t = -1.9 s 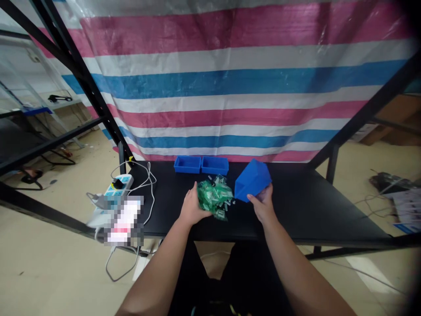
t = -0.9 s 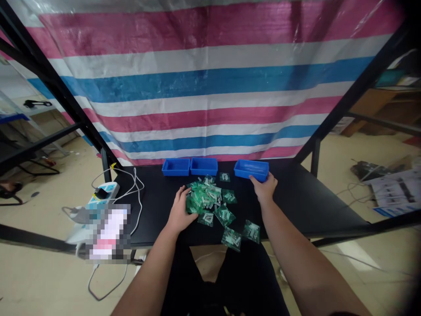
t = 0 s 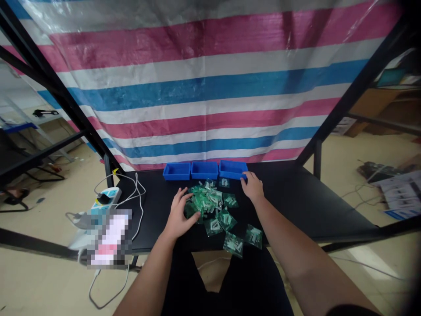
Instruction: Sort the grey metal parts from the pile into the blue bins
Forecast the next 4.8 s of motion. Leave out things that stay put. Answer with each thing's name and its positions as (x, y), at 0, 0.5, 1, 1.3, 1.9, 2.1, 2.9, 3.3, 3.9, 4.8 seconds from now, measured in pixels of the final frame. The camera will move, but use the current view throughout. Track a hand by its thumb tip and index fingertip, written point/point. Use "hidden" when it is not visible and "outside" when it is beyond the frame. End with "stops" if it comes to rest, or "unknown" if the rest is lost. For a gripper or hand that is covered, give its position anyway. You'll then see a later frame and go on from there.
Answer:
left hand: (197, 211)/(193, 194) (196, 176)/(196, 171) (198, 174)/(198, 171) (197, 187)/(198, 182) (236, 246)/(241, 241) (225, 236)/(231, 229) (211, 224)/(211, 212) (209, 225)/(206, 210) stops
right hand: (243, 178)/(242, 173) (243, 178)/(243, 171) (245, 179)/(247, 166) (245, 179)/(250, 168) (258, 193)/(258, 194) (244, 229)/(246, 214) (220, 210)/(219, 197) (225, 209)/(221, 203) (223, 214)/(220, 204) (229, 210)/(225, 209)

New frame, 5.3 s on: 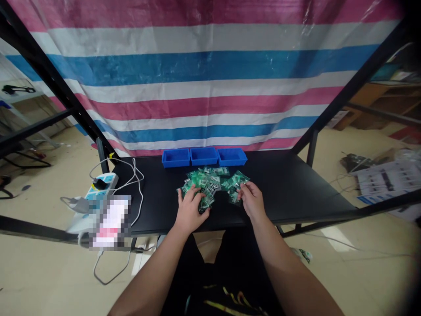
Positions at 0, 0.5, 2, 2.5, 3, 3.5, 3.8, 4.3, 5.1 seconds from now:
green packet of metal parts: (238, 181) (233, 155) (228, 157) (228, 157) hidden hidden hidden hidden hidden
green packet of metal parts: (234, 196) (234, 196) (229, 184) (243, 144) (233, 157) stops
green packet of metal parts: hidden hidden hidden (227, 185) (227, 185) (226, 184) (227, 181) (234, 174) (230, 168)
right hand: (240, 184)/(242, 186) (236, 160)/(239, 161) (233, 184)/(238, 187) (245, 148)/(250, 151) (233, 173)/(235, 174) (231, 186)/(229, 180) (232, 184)/(234, 181) (232, 179)/(232, 177) (233, 172)/(234, 175)

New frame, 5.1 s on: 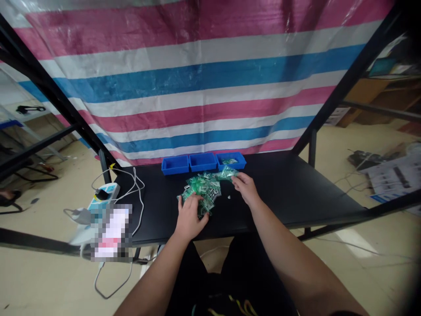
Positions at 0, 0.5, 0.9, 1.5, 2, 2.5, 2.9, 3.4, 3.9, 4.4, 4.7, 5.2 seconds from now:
green packet of metal parts: (228, 173) (224, 162) hidden hidden hidden hidden hidden hidden hidden hidden hidden hidden
green packet of metal parts: hidden (222, 177) (221, 177) (226, 177) (230, 174) (228, 173) (229, 177) (229, 174) (225, 176) (227, 155) (225, 161) (225, 161)
right hand: (231, 177)/(233, 180) (229, 167)/(231, 171) (225, 182)/(220, 174) (230, 177)/(228, 176) (231, 175)/(233, 176) (230, 176)/(231, 175) (235, 175)/(234, 175) (231, 177)/(238, 170) (229, 176)/(232, 173) (231, 154)/(237, 156) (229, 176)/(229, 173) (228, 178)/(224, 177)

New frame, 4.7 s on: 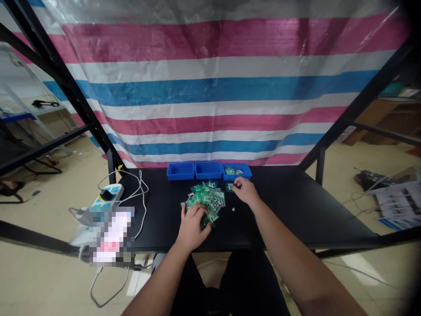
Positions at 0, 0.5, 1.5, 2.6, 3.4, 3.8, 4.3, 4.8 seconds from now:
green packet of metal parts: (230, 187) (231, 187) (234, 189) (234, 171) hidden hidden hidden hidden
green packet of metal parts: hidden hidden hidden hidden (211, 178) (228, 188) (236, 185) (251, 168)

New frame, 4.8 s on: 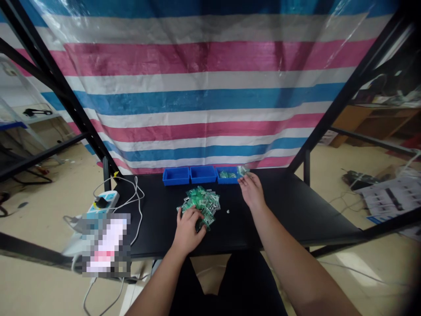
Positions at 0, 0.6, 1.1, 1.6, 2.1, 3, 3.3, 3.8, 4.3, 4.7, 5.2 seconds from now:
green packet of metal parts: (243, 171) (231, 175) hidden hidden hidden hidden hidden hidden hidden hidden hidden
green packet of metal parts: hidden hidden (214, 199) (227, 190) (227, 190) (227, 175) hidden hidden hidden hidden hidden
green packet of metal parts: hidden hidden hidden hidden hidden hidden hidden (197, 194) (232, 178) (234, 183) (246, 162)
right hand: (244, 176)/(247, 175) (227, 184)/(233, 186) (215, 199)/(218, 198) (229, 193)/(231, 194) (231, 192)/(233, 192) (224, 183)/(228, 182) (210, 191)/(208, 188) (200, 194)/(200, 193) (231, 183)/(235, 182) (236, 188)/(238, 189) (247, 168)/(250, 170)

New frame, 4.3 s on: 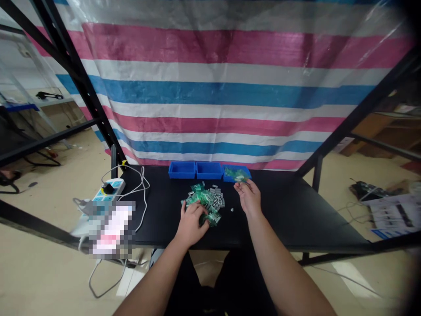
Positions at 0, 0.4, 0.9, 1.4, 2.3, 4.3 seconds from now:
green packet of metal parts: (240, 176) (241, 182) (257, 162) (238, 172) hidden hidden
right hand: (239, 182)/(243, 181) (243, 187)/(245, 188) (258, 168)/(259, 170) (235, 179)/(239, 181) (193, 190)/(194, 188) unknown

